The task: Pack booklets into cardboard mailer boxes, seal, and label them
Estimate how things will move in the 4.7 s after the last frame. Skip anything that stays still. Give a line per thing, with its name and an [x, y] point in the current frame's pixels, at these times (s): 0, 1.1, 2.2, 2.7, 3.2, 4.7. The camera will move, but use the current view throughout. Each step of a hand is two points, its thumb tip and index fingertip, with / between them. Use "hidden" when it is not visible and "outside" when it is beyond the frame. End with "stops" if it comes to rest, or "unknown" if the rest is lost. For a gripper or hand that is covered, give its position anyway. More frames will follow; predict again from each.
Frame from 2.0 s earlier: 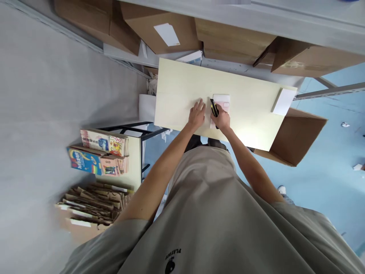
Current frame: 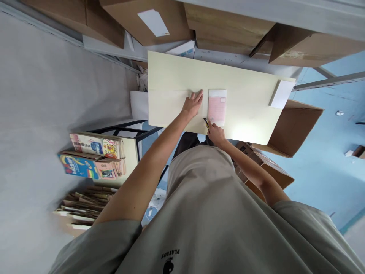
yellow and black utility knife: [208, 124] outside outside stops
pink booklet: [217, 107] [217, 107] [218, 107] [227, 109] [216, 84] [116, 83]
translucent white wrapping sheet: hidden hidden [217, 109] [220, 110] [211, 82] [126, 79]
left hand: [206, 116]/[206, 95] [272, 89]/[311, 42] [211, 118]/[210, 111] [217, 115]/[216, 110] [196, 94]/[194, 87] [100, 77]/[124, 65]
right hand: [210, 131]/[208, 120] outside [221, 112]/[222, 109] [224, 112]/[227, 111] [215, 96]/[213, 88] [117, 77]/[142, 84]

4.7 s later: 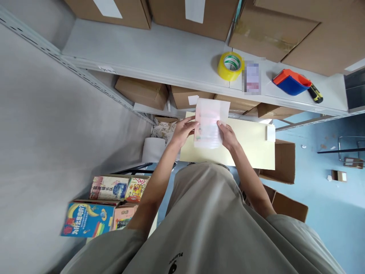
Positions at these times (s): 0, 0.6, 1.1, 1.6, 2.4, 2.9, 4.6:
pink booklet: [209, 124] [205, 132] [196, 127] stops
translucent white wrapping sheet: [210, 123] [205, 130] [196, 127] stops
cardboard mailer box with white labels: hidden hidden hidden hidden outside outside [213, 213]
left hand: [199, 122]/[197, 117] [206, 130]/[205, 132] [192, 130]/[193, 131] [188, 131]/[188, 128] [157, 254]/[154, 246] outside [177, 196]/[174, 187]
right hand: [218, 121]/[213, 125] [202, 130]/[202, 134] [193, 145]/[193, 139] [204, 143]/[205, 140] [174, 215]/[168, 204] outside/[154, 261] [227, 170]/[225, 158]

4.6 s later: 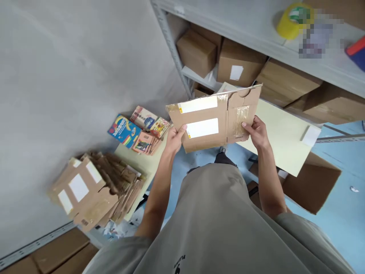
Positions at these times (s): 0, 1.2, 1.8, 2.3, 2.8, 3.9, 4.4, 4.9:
cardboard mailer box with white labels: [214, 119] [267, 107] [270, 109] [271, 111] [271, 113] [260, 120] [262, 117] [263, 113]
left hand: [188, 123]/[187, 121] [240, 109]/[236, 109] [246, 114]/[240, 114] [238, 116]/[241, 117] [246, 119]/[241, 112] unknown
right hand: [242, 123]/[243, 118] [276, 120]/[269, 116] [276, 117]/[275, 113] [278, 122]/[273, 124] [280, 124]/[272, 123] [274, 124]/[267, 123] [275, 122]/[263, 122] [276, 116]/[263, 119]

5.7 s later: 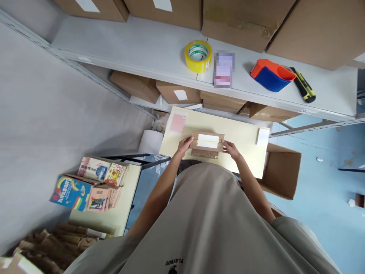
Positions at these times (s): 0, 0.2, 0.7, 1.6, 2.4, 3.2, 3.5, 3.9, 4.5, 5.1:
cardboard mailer box with white labels: [207, 144] [207, 143] [207, 145] [210, 121] stops
orange and blue tape dispenser: [273, 75] [273, 75] [273, 75] [258, 85] [214, 137] [211, 149] [226, 150] [234, 146] [211, 141] [207, 144]
left hand: [196, 135]/[193, 137] [197, 136]/[194, 138] [197, 135]/[191, 129] [235, 116]/[235, 108] [206, 147]/[206, 141] [204, 138]/[201, 141] [200, 134]/[197, 137] [198, 123]/[193, 128] [202, 125]/[199, 127] [201, 130]/[200, 134]
right hand: [220, 138]/[219, 141] [220, 139]/[220, 142] [219, 140]/[221, 141] [249, 93]/[257, 90] [211, 145]/[215, 139] [210, 153]/[217, 152] [223, 153]/[233, 155] [230, 148]/[239, 151] [212, 146]/[211, 144] [205, 151]/[204, 145]

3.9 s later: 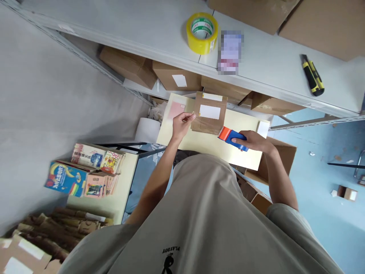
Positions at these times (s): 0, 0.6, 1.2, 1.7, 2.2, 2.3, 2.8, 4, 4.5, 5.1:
cardboard mailer box with white labels: [209, 113] [209, 113] [209, 113] [210, 113] [208, 118] [210, 120] [215, 127] [214, 125] stops
orange and blue tape dispenser: [233, 139] [211, 132] [206, 136] [199, 134] [189, 132] [188, 134] [188, 143] [175, 145] [176, 141] [195, 140]
left hand: [197, 113]/[192, 118] [203, 114]/[200, 117] [202, 120]/[200, 124] [193, 124]/[194, 127] [176, 116]/[175, 121] [172, 116]/[172, 121] [175, 126]/[175, 130] [162, 130]/[165, 135] [165, 128]/[168, 133] [195, 120]/[190, 127]
right hand: [229, 140]/[238, 143] [211, 138]/[209, 135] [204, 143]/[203, 136] [222, 114]/[224, 112] [222, 107]/[226, 111] [227, 114]/[228, 116] [234, 139]/[233, 137] [207, 135]/[201, 126] [209, 125]/[217, 114] [213, 123]/[210, 121]

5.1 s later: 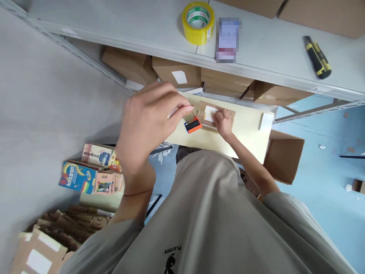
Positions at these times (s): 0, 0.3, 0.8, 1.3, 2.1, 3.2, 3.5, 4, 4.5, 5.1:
orange and blue tape dispenser: [193, 125] [217, 120] [217, 120] [220, 116] [221, 116] [231, 117] [231, 116] [235, 112] [231, 112] [228, 116]
left hand: [192, 105]/[187, 113] [219, 92]/[214, 98] [225, 92]/[224, 98] [234, 82]/[232, 89] [176, 88]/[173, 97] [196, 107]/[193, 114] [196, 106]/[193, 113] [195, 103]/[194, 110] [201, 105]/[198, 109] [202, 106]/[202, 109]
right hand: [214, 116]/[211, 115] [211, 122]/[210, 117] [207, 134]/[210, 114] [215, 128]/[214, 115] [217, 121]/[222, 113] [229, 114]/[229, 112] [227, 115]/[230, 109] [229, 111]/[231, 106] [222, 114]/[223, 106] [222, 116]/[228, 109]

